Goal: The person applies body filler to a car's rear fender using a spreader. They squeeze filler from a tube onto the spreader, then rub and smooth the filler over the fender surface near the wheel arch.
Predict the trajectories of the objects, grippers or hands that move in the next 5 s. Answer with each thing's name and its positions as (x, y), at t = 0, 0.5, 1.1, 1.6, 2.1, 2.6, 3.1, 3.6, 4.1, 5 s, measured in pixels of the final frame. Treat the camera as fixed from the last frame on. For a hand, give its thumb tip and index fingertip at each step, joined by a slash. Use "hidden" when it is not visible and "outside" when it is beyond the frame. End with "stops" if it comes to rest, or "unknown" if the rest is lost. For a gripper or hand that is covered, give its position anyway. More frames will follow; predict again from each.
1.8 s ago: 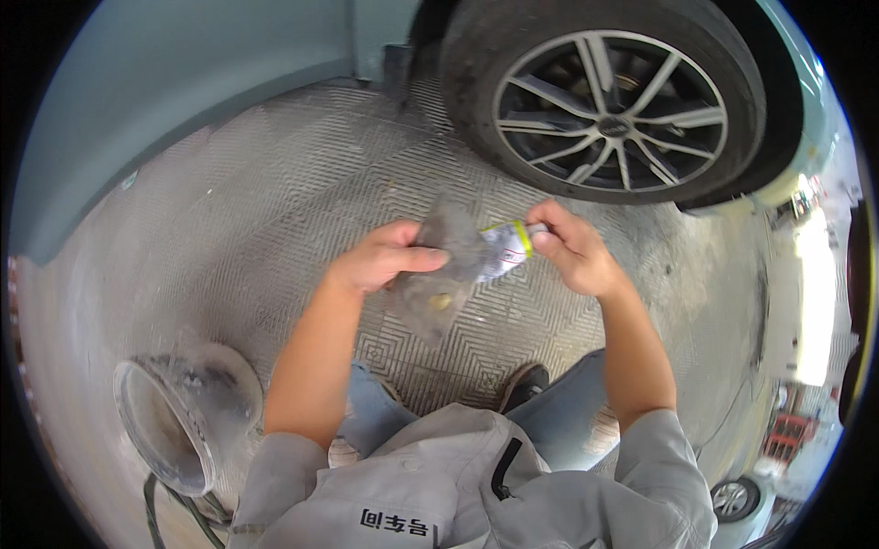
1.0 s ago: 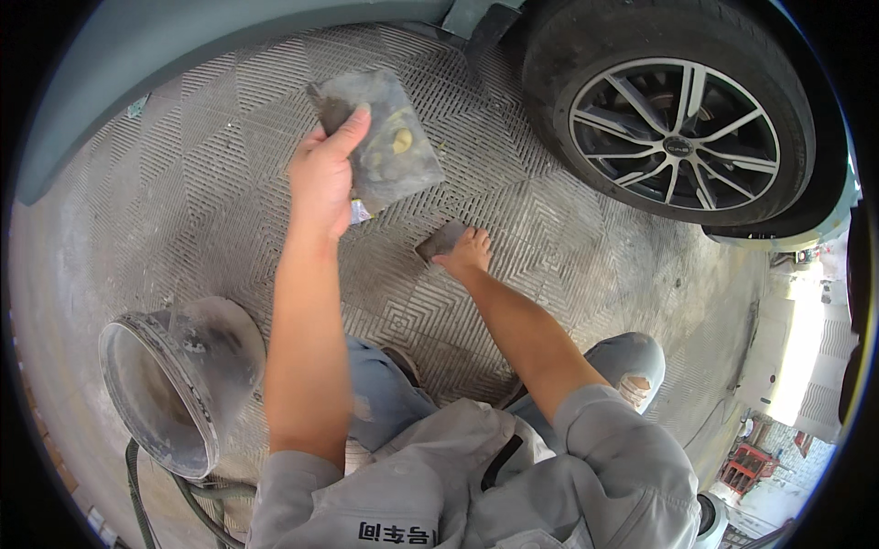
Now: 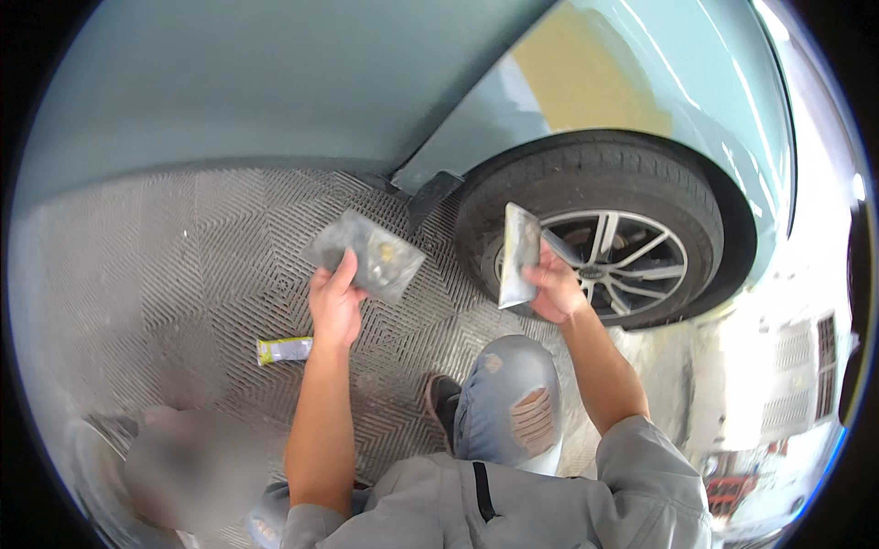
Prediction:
gray metal spreader with filler blob: (368, 255) (414, 234) (333, 210) (333, 209) (344, 209) (348, 211) (341, 212) (339, 213) (339, 212) (325, 219)
rust-stained metal spreader: (519, 255) (498, 231) (579, 144) (519, 99) (516, 94) (515, 92) (547, 136) (534, 118) (515, 97) (563, 173)
left hand: (343, 255)/(348, 242) (401, 229)/(411, 212) (320, 222)/(336, 212) (324, 220)/(333, 209) (337, 218)/(351, 209) (340, 220)/(349, 207) (329, 223)/(341, 212) (328, 221)/(338, 208) (329, 219)/(341, 210) (308, 226)/(324, 217)
right hand: (523, 271)/(514, 232) (530, 251)/(499, 234) (581, 182)/(551, 144) (517, 138)/(497, 106) (518, 132)/(496, 100) (522, 131)/(495, 99) (547, 175)/(523, 139) (534, 160)/(510, 120) (521, 135)/(491, 103) (554, 207)/(534, 167)

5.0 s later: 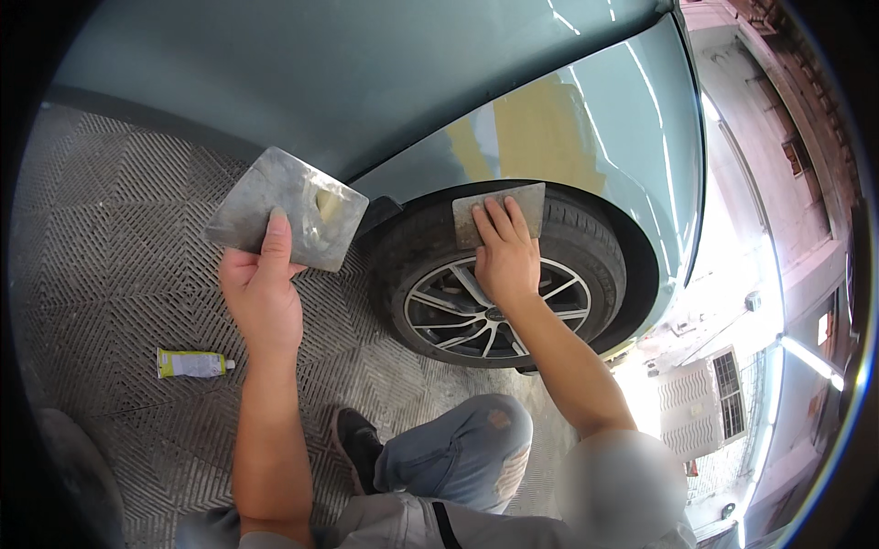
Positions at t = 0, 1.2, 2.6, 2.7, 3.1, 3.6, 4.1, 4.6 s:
gray metal spreader with filler blob: (288, 210) (281, 206) (278, 206) (280, 207) (280, 206) (283, 213) (389, 258) (366, 241)
rust-stained metal spreader: (499, 215) (495, 211) (471, 148) (470, 145) (470, 146) (481, 194) (498, 237) (528, 177)
left hand: (271, 212)/(284, 209) (260, 210)/(274, 206) (261, 208)/(275, 204) (263, 209)/(277, 205) (260, 207)/(274, 204) (263, 215)/(273, 206) (374, 252)/(382, 245) (349, 238)/(358, 231)
right hand: (484, 245)/(475, 207) (479, 242)/(472, 202) (463, 182)/(446, 146) (464, 180)/(446, 145) (464, 181)/(447, 148) (469, 227)/(458, 191) (504, 241)/(487, 231) (535, 206)/(520, 167)

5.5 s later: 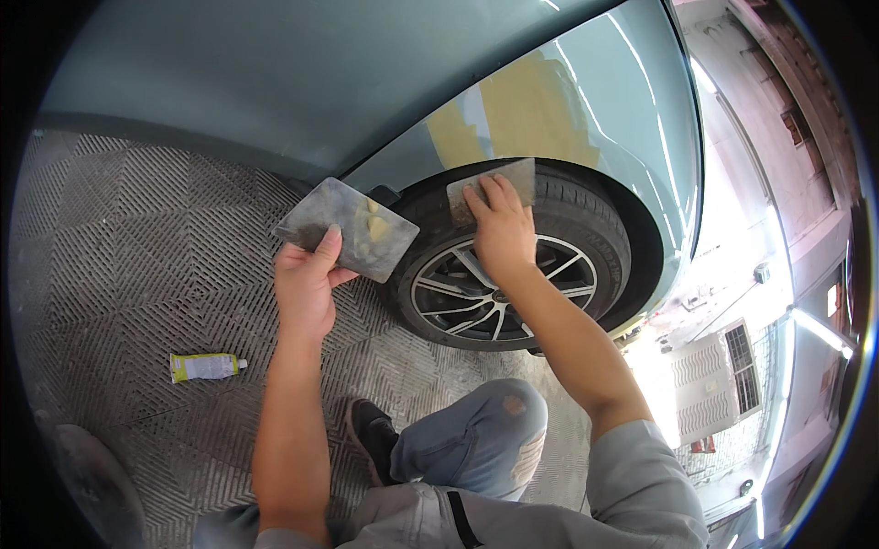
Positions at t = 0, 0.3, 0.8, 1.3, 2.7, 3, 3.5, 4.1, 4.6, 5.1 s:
gray metal spreader with filler blob: (347, 229) (390, 246) (362, 229) (321, 202) (321, 206) (327, 207) (320, 206) stops
rust-stained metal spreader: (492, 192) (468, 215) (434, 232) (517, 137) (509, 167) (512, 148) (494, 128) (521, 151) (509, 97) (508, 99)
left hand: (334, 227)/(341, 221) (377, 240)/(382, 230) (359, 229)/(370, 223) (308, 217)/(319, 205) (309, 222)/(319, 212) (312, 221)/(323, 210) (306, 220)/(316, 209) stops
right hand: (486, 214)/(469, 186) (478, 226)/(464, 212) (463, 258)/(422, 234) (513, 165)/(491, 134) (504, 196)/(488, 164) (506, 181)/(489, 143) (488, 163)/(470, 126) (511, 190)/(498, 149) (511, 137)/(485, 100) (507, 134)/(484, 98)

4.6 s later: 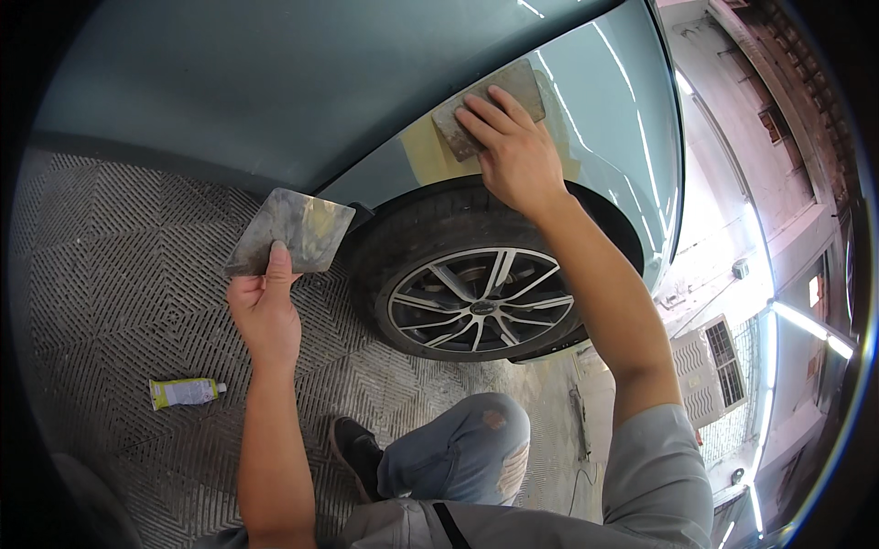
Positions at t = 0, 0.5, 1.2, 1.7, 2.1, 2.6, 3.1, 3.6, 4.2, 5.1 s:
gray metal spreader with filler blob: (290, 232) (290, 231) (297, 239) (381, 265) (362, 262) (353, 261) (347, 260) (398, 271) (362, 234) (342, 232)
rust-stained metal spreader: (488, 108) (486, 110) (506, 197) (463, 268) (515, 147) (462, 127) (479, 185) (463, 265) (478, 245) (499, 103)
left hand: (275, 248)/(285, 234) (275, 249)/(284, 234) (279, 252)/(290, 241) (359, 265)/(371, 254) (336, 261)/(350, 250) (327, 260)/(340, 248) (319, 261)/(334, 249) (382, 271)/(390, 262) (350, 251)/(359, 242) (323, 243)/(334, 236)
right hand: (488, 150)/(462, 112) (485, 147)/(461, 110) (499, 230)/(485, 191) (476, 280)/(457, 263) (518, 176)/(496, 136) (462, 158)/(436, 125) (475, 214)/(457, 183) (479, 276)/(464, 267) (505, 268)/(465, 244) (502, 135)/(474, 105)

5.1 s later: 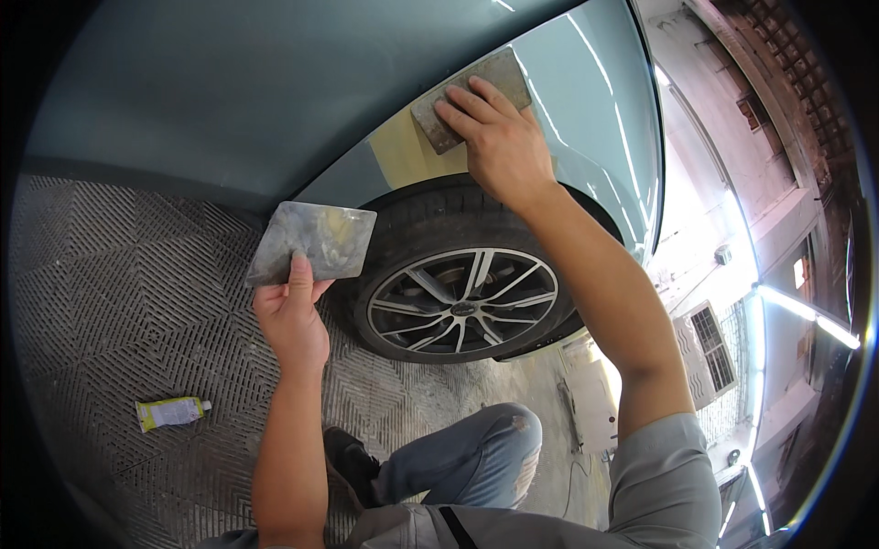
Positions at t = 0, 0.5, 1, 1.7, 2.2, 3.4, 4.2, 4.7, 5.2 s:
gray metal spreader with filler blob: (313, 243) (310, 246) (319, 248) (320, 248) (314, 254) (392, 273) (350, 248) stops
rust-stained metal spreader: (471, 100) (489, 172) (513, 102) (494, 89) (504, 170) (460, 285) (510, 72) (528, 125) (539, 100)
left hand: (294, 255)/(306, 247) (292, 257)/(304, 249) (300, 261)/(309, 249) (302, 259)/(311, 247) (294, 264)/(302, 251) (393, 285)/(398, 271) (336, 261)/(346, 250) stops
right hand: (475, 134)/(444, 104) (484, 201)/(467, 168) (509, 139)/(487, 104) (494, 123)/(469, 91) (499, 205)/(481, 168) (490, 308)/(459, 288) (516, 91)/(495, 70) (536, 143)/(514, 116) (555, 118)/(529, 92)

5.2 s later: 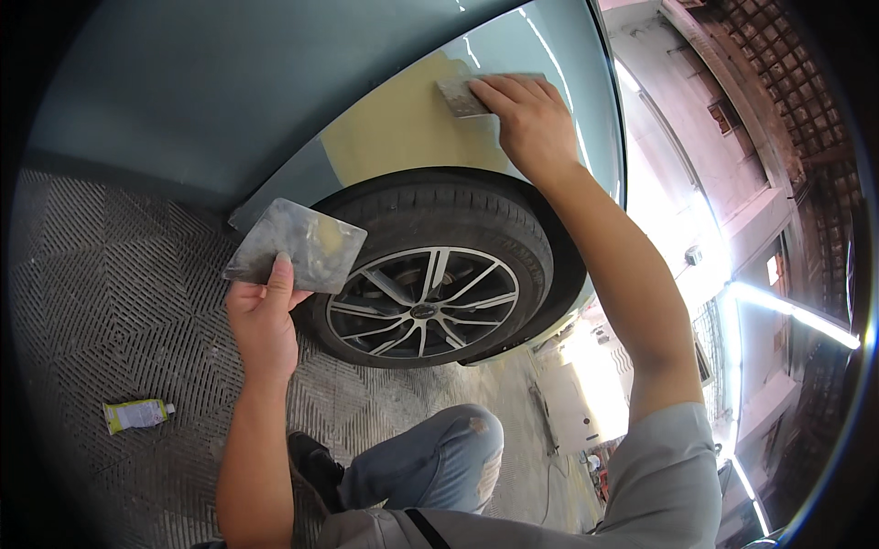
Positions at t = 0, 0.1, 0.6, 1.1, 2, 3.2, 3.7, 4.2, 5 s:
gray metal spreader with filler blob: (297, 247) (300, 246) (295, 246) (289, 251) (285, 244) (272, 246) (282, 248) (276, 248) (266, 247)
rust-stained metal spreader: (489, 95) (474, 79) (465, 80) (487, 189) (434, 81) (466, 197) (426, 113) (406, 103) (421, 133)
left hand: (279, 257)/(290, 247) (282, 257)/(293, 246) (278, 257)/(289, 247) (266, 261)/(276, 250) (269, 255)/(279, 240) (249, 260)/(264, 249) (263, 258)/(276, 243) (258, 257)/(273, 245) (242, 257)/(256, 248)
right hand: (506, 112)/(479, 87) (486, 93)/(461, 71) (482, 97)/(447, 77) (493, 210)/(470, 177) (444, 100)/(415, 78) (474, 214)/(453, 183) (432, 140)/(408, 110) (408, 127)/(385, 99) (427, 156)/(400, 127)

